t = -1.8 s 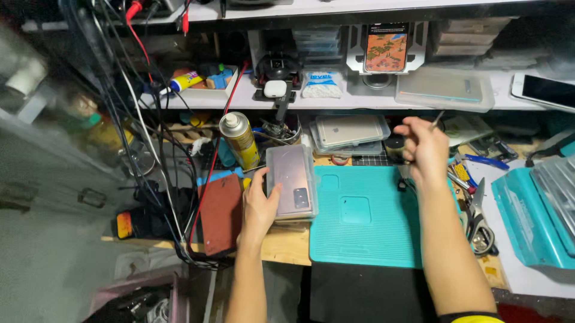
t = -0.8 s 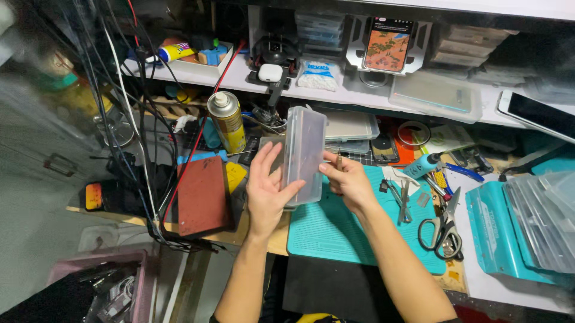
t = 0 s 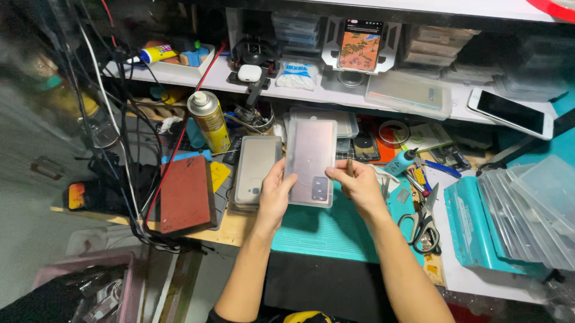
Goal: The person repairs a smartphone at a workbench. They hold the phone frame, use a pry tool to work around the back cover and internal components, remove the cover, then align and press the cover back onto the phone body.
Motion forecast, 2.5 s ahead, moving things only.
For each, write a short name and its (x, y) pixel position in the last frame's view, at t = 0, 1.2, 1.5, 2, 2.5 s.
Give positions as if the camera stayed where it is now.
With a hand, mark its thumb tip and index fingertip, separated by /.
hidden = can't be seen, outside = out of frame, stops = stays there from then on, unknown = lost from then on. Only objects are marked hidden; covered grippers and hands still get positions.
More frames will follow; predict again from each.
clear plastic case with pink phone: (311, 161) (306, 162) (282, 164) (240, 179) (197, 179)
clear plastic case with grey-gold phone: (257, 169) (248, 164) (245, 169) (210, 165) hidden
clear plastic case for blue phone: hidden hidden hidden (271, 176) (283, 172)
blue smartphone: hidden hidden hidden (272, 178) (287, 173)
thin metal pry tool: (349, 168) (341, 163) (317, 162) (292, 172) (311, 172)
left hand: (295, 175)/(296, 157) (272, 188)/(236, 153) (244, 167)/(228, 153) (231, 180)/(214, 161) (184, 186)/(177, 167)
right hand: (332, 170)/(331, 169) (330, 165)/(328, 168) (303, 168)/(302, 172) (274, 175)/(283, 182) (302, 174)/(298, 177)

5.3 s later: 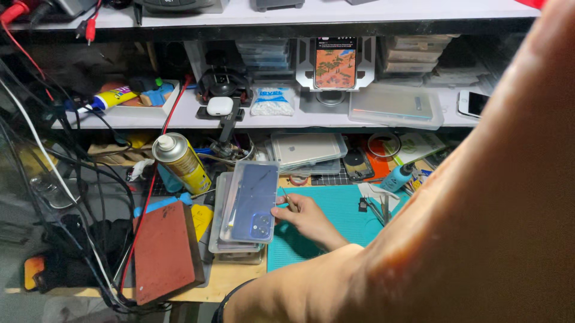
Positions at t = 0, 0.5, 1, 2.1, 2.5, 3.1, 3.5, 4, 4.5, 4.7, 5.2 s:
clear plastic case for blue phone: (251, 201) (251, 201) (252, 199) (319, 187) (300, 195) (333, 218) (322, 214) (314, 204) (306, 204) (306, 205) (302, 200)
blue smartphone: (254, 203) (255, 203) (256, 200) (323, 188) (303, 196) (334, 221) (328, 225) (335, 216) (329, 217) (331, 215) (332, 212)
thin metal pry tool: (287, 199) (289, 201) hidden (358, 199) (343, 192) (361, 220) (335, 192) (353, 192) stops
right hand: (274, 210)/(273, 207) (275, 211)/(273, 208) (278, 205)/(279, 206) (342, 204)/(342, 198) (326, 196)/(324, 193) (346, 226)/(358, 237) (332, 200)/(323, 191) (342, 198)/(340, 187) (342, 209)/(347, 197) (343, 212)/(346, 195) (340, 212)/(344, 193)

